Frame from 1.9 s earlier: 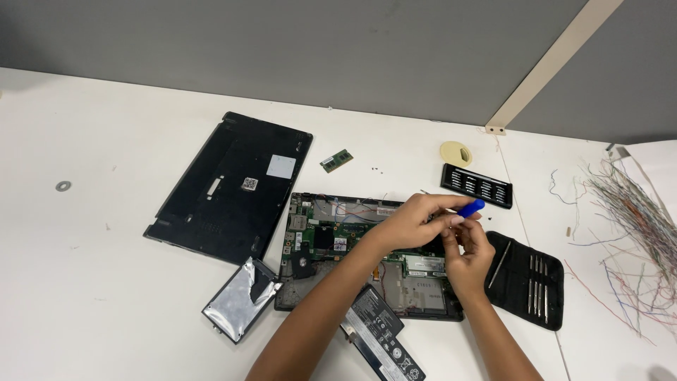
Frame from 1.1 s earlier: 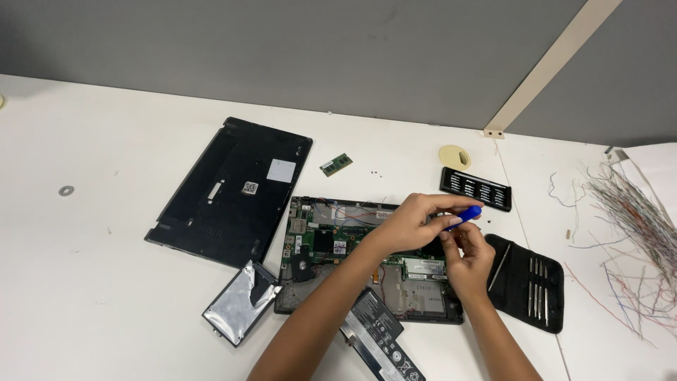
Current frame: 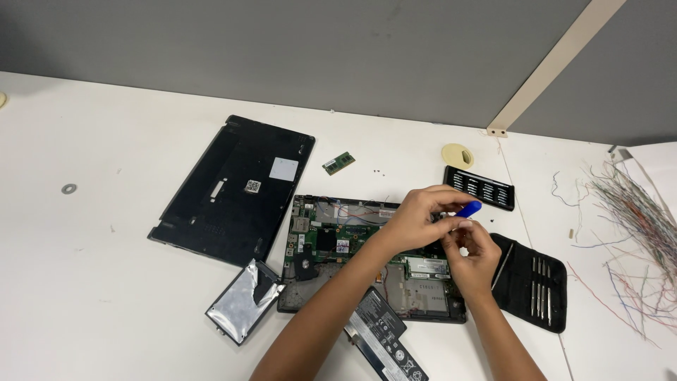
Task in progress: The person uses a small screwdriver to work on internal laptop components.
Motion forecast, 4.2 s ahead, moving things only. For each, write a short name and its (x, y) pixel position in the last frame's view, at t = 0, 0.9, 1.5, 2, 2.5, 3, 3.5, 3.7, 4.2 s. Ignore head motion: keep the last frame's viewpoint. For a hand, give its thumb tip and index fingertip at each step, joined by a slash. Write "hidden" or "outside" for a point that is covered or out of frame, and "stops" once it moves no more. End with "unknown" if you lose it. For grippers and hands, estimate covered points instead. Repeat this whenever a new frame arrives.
left hand: (464, 221)/(475, 200) (455, 221)/(471, 200) (457, 226)/(468, 203) (455, 221)/(466, 203) (451, 218)/(462, 205) (457, 232)/(460, 213) (451, 226)/(459, 209) stops

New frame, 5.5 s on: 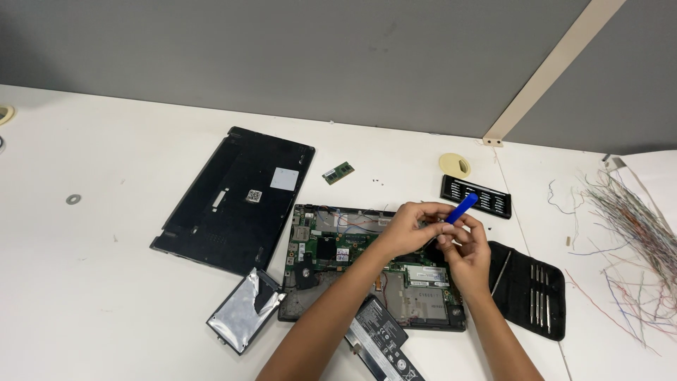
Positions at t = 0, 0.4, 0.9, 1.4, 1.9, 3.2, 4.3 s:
small blue-handled screwdriver: (452, 219) (450, 221) (452, 225) (454, 225) (452, 224) (492, 220) (494, 238)
left hand: (451, 230)/(458, 214) (453, 234)/(455, 217) (453, 236)/(454, 219) (451, 233)/(455, 215) (450, 234)/(453, 215) (449, 219)/(465, 211) (420, 251)/(448, 250)
right hand: (441, 237)/(454, 217) (438, 238)/(456, 217) (436, 240)/(456, 217) (436, 240)/(458, 216) (435, 240)/(456, 215) (479, 227)/(488, 213) (481, 241)/(486, 238)

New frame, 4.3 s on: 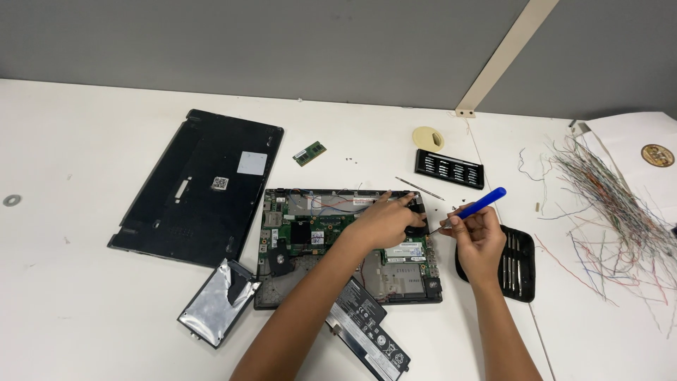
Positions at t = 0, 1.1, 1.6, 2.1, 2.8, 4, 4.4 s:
left hand: (395, 230)/(423, 227) (394, 229)/(422, 226) (398, 208)/(426, 196) (474, 209)/(496, 190) (469, 203)/(502, 190) (472, 207)/(498, 197) (477, 209)/(494, 190)

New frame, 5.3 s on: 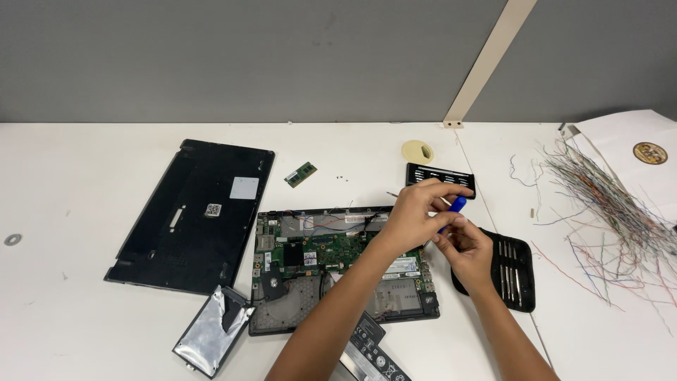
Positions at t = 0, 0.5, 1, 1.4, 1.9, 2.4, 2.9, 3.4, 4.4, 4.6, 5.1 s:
left hand: (459, 217)/(470, 194) (451, 218)/(482, 196) (454, 227)/(477, 206) (452, 224)/(466, 203) (455, 224)/(466, 199) (460, 224)/(463, 205) (463, 225)/(462, 205) (458, 222)/(459, 205) (457, 217)/(469, 200) (457, 219)/(467, 198) (457, 221)/(462, 199)
right hand: (435, 236)/(442, 223) (434, 238)/(439, 227) (432, 243)/(437, 237) (430, 242)/(433, 237) (433, 243)/(435, 235) (436, 241)/(437, 235) (435, 241)/(435, 237) (434, 241)/(436, 234) stops

